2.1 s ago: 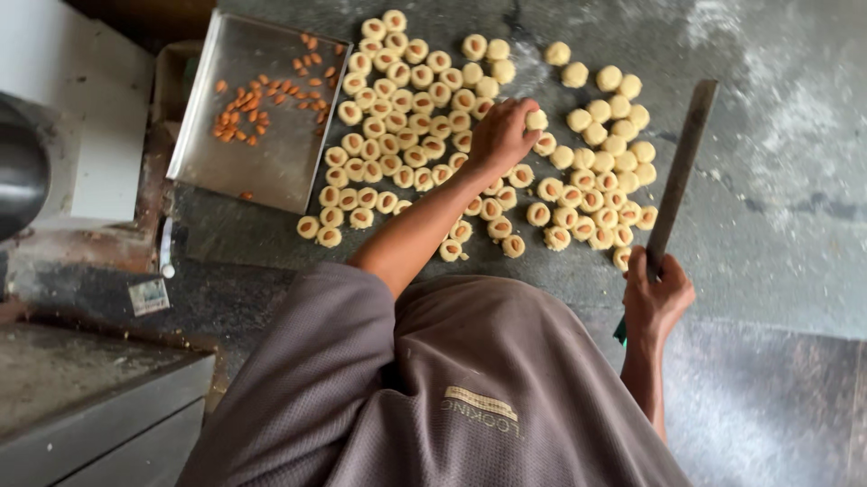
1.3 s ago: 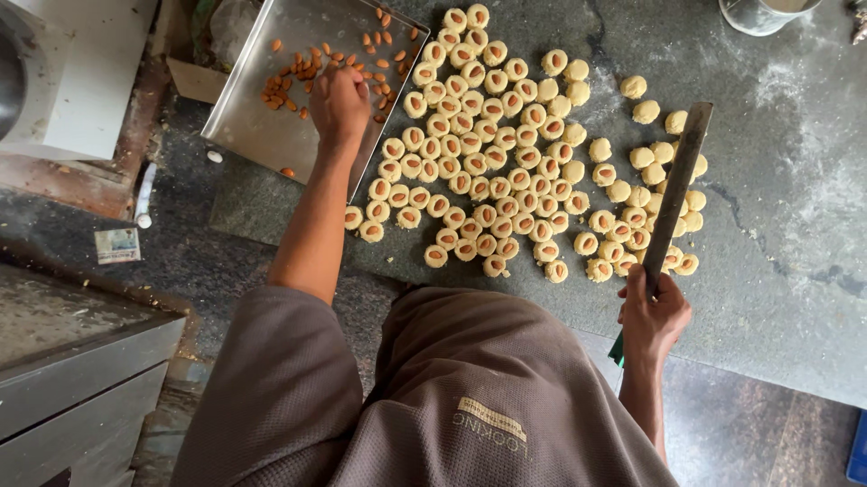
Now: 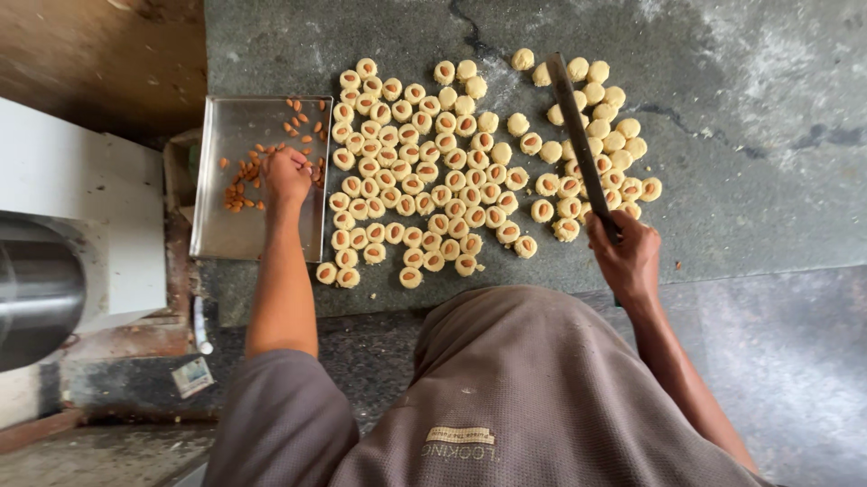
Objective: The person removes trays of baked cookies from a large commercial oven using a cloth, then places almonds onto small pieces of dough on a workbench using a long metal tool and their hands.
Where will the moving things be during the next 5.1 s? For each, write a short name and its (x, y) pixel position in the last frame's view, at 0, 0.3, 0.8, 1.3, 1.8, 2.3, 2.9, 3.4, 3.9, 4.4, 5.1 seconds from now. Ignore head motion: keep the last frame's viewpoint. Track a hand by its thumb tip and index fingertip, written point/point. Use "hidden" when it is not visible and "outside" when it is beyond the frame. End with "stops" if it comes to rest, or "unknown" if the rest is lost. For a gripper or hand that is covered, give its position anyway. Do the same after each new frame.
long knife with green handle: (585, 162) (584, 173) (532, 117) (540, 116) (541, 114) (546, 115) (545, 116) (549, 117) (566, 121) (555, 124) (549, 122)
brown almond: hidden hidden (510, 149) (525, 145) (526, 145) (531, 147) (531, 148) (538, 149) (551, 153) (545, 154) (543, 155)
left hand: (309, 167)/(303, 161) (363, 141)/(352, 125) (493, 148)/(498, 141) (520, 153)/(524, 135) (521, 154)/(524, 139) (524, 153)/(529, 137) (524, 154)/(529, 139) (532, 157)/(533, 140) (544, 159)/(548, 142) (540, 161)/(543, 144) (539, 162)/(541, 143)
right hand: (590, 218)/(594, 225) (587, 219)/(588, 224) (550, 187)/(545, 203) (556, 187)/(560, 198) (554, 184)/(561, 198) (556, 184)/(561, 194) (554, 184)/(562, 196) (555, 190)/(567, 198) (565, 190)/(578, 193) (559, 195)/(575, 195) (559, 195)/(575, 200)

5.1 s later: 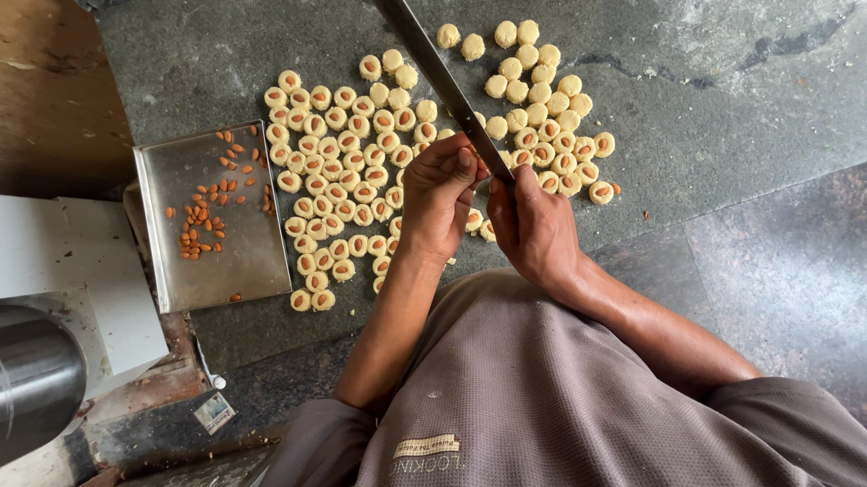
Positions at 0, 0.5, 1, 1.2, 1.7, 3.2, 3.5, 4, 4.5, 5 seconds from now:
long knife with green handle: (466, 118) (478, 118) (485, 119) (486, 121) (485, 125) (555, 108) (618, 74) (550, 82) (571, 84) (663, 96)
brown almond: (471, 150) (480, 148) (487, 151) (488, 153) (492, 160) (496, 177) (497, 126) (497, 105) (501, 113) (505, 121)
left hand: (468, 159)/(466, 138) (474, 156)/(476, 136) (481, 157)/(480, 137) (482, 160)/(480, 138) (484, 163)/(482, 141) (496, 182)/(481, 153) (498, 128)/(487, 106) (495, 109)/(489, 89) (501, 127)/(501, 103) (502, 122)/(487, 94)
right hand: (495, 191)/(511, 193) (500, 187)/(516, 192) (504, 189)/(522, 192) (504, 190)/(523, 198) (505, 193)/(523, 198) (549, 162)/(550, 157) (602, 111)/(610, 115) (574, 113)/(577, 115) (584, 118)/(585, 126) (654, 135)/(655, 150)

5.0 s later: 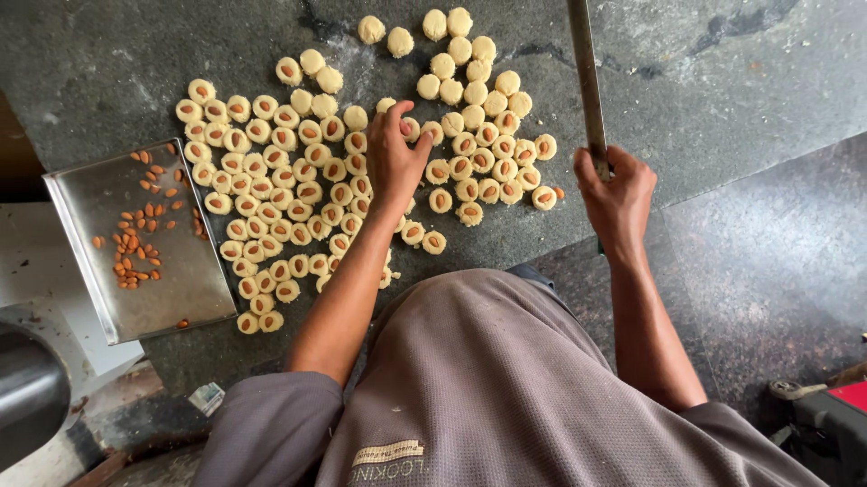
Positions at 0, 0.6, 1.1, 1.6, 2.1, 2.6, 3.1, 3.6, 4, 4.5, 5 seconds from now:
long knife with green handle: (592, 108) (583, 143) (623, 154) (555, 164) (443, 163) (433, 184) (416, 195) (297, 174) (328, 152) (338, 155) (348, 154)
brown almond: hidden hidden hidden hidden hidden hidden hidden (279, 190) (334, 183) (350, 182) (359, 182)
left hand: (430, 134)/(409, 105) (476, 122)/(454, 82) (507, 119)/(480, 60) (325, 139)/(300, 131) (152, 213)/(133, 202) (143, 205)/(138, 207) (161, 222)/(154, 217) (273, 197)/(278, 177) (326, 197)/(329, 169) (345, 197)/(341, 176) (358, 198)/(347, 181)
right hand: (582, 152)/(587, 164) (573, 190)/(576, 200) (605, 199)/(608, 199) (550, 202)/(556, 217) (457, 207)/(473, 206) (444, 227)/(459, 228) (427, 231)/(441, 226) (351, 229)/(374, 235) (373, 220)/(397, 226) (378, 225)/(394, 228) (381, 227)/(394, 225)

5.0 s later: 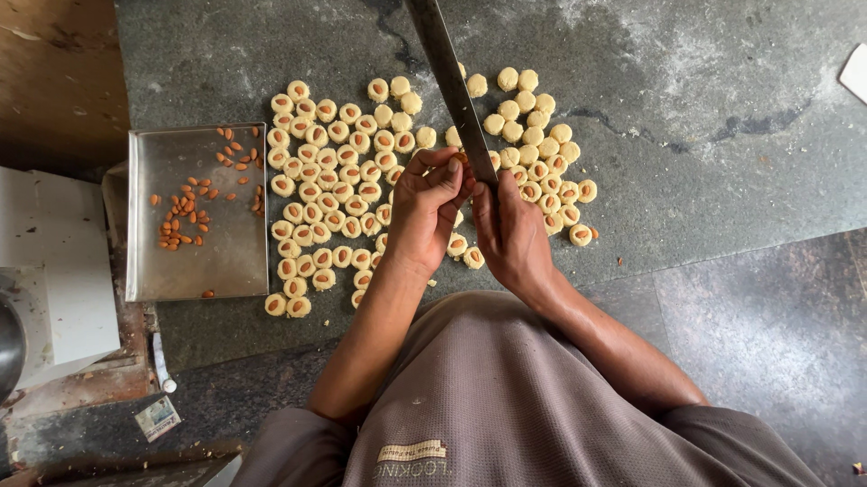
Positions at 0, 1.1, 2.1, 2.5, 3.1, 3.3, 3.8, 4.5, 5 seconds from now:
long knife with green handle: (467, 124) (464, 127) (469, 128) (474, 128) (464, 123) (458, 127) (506, 136) (539, 141) (576, 105)
brown almond: (461, 157) (458, 158) (458, 155) (464, 157) (469, 159) (465, 157) (468, 172) (527, 195) (500, 202)
left hand: (456, 171)/(450, 154) (458, 168)/(452, 153) (451, 159)/(453, 145) (459, 162)/(460, 152) (464, 163)/(467, 153) (458, 159)/(462, 153) (464, 176)/(470, 162) (523, 203)/(522, 176) (498, 207)/(498, 198)
right hand: (479, 192)/(486, 196) (474, 192)/(486, 197) (473, 192)/(487, 195) (475, 193)/(490, 199) (473, 192)/(490, 194) (472, 195)/(486, 184) (483, 190)/(497, 172) (535, 202)/(533, 194) (593, 147)/(589, 146)

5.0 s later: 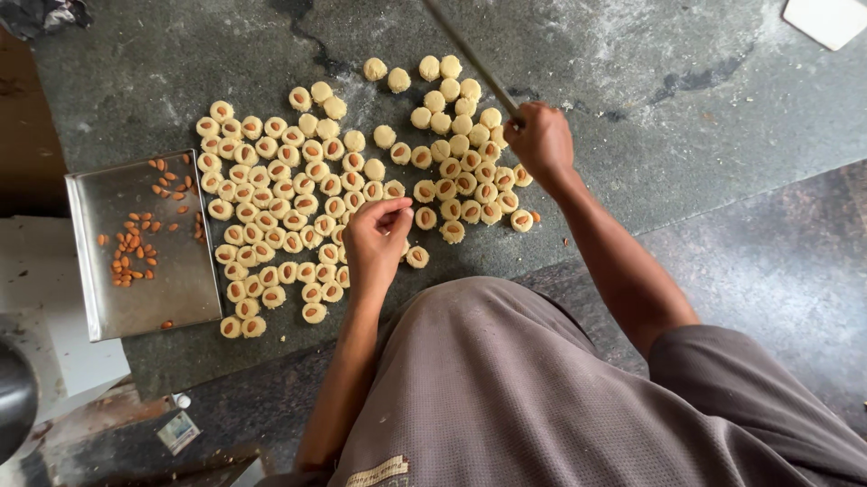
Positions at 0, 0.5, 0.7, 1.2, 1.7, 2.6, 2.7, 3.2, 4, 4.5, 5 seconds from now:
long knife with green handle: (494, 88) (490, 115) (521, 91) (620, 136) (618, 133) (607, 144) (605, 146) (529, 143) (315, 165) (289, 166) (326, 151)
brown almond: hidden hidden hidden hidden hidden hidden hidden hidden hidden (288, 192) (320, 176)
left hand: (407, 212)/(407, 202) (416, 202)/(410, 192) (442, 164)/(438, 157) (463, 136)/(463, 130) (461, 143)/(447, 113) (300, 179)/(283, 169) (251, 201)/(231, 196) (140, 268)/(135, 269) (226, 213)/(231, 197) (276, 205)/(282, 178) (307, 191)/(312, 166)
right hand: (518, 129)/(514, 128) (500, 141)/(502, 143) (527, 128)/(526, 134) (603, 164)/(601, 180) (601, 159)/(601, 176) (592, 162)/(590, 175) (592, 161)/(591, 174) (519, 168)/(517, 175) (341, 219)/(351, 231) (309, 223)/(332, 232) (338, 209)/(357, 212)

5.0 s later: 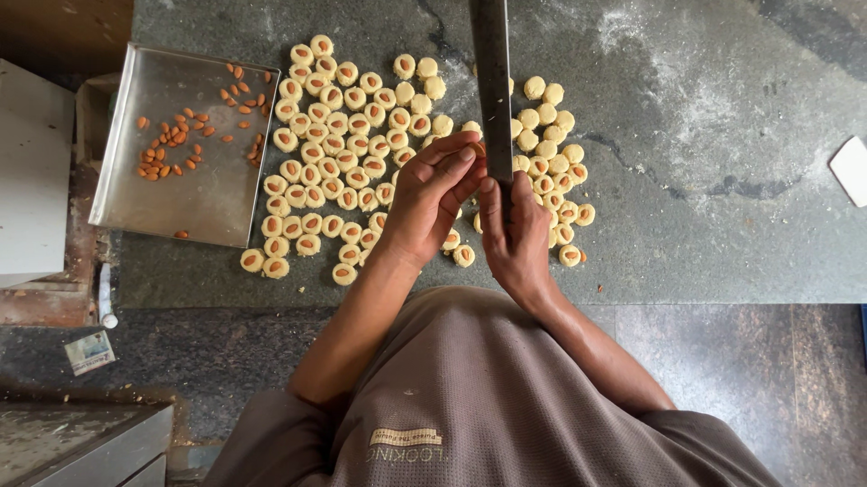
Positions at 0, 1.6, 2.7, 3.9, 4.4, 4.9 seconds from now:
long knife with green handle: (497, 129) (522, 132) (529, 134) (537, 143) stops
brown almond: (478, 149) hidden (506, 151) (512, 158) stops
right hand: (487, 185)/(493, 195) (506, 190)/(512, 198) (508, 184)/(515, 189) (514, 195)/(521, 198) stops

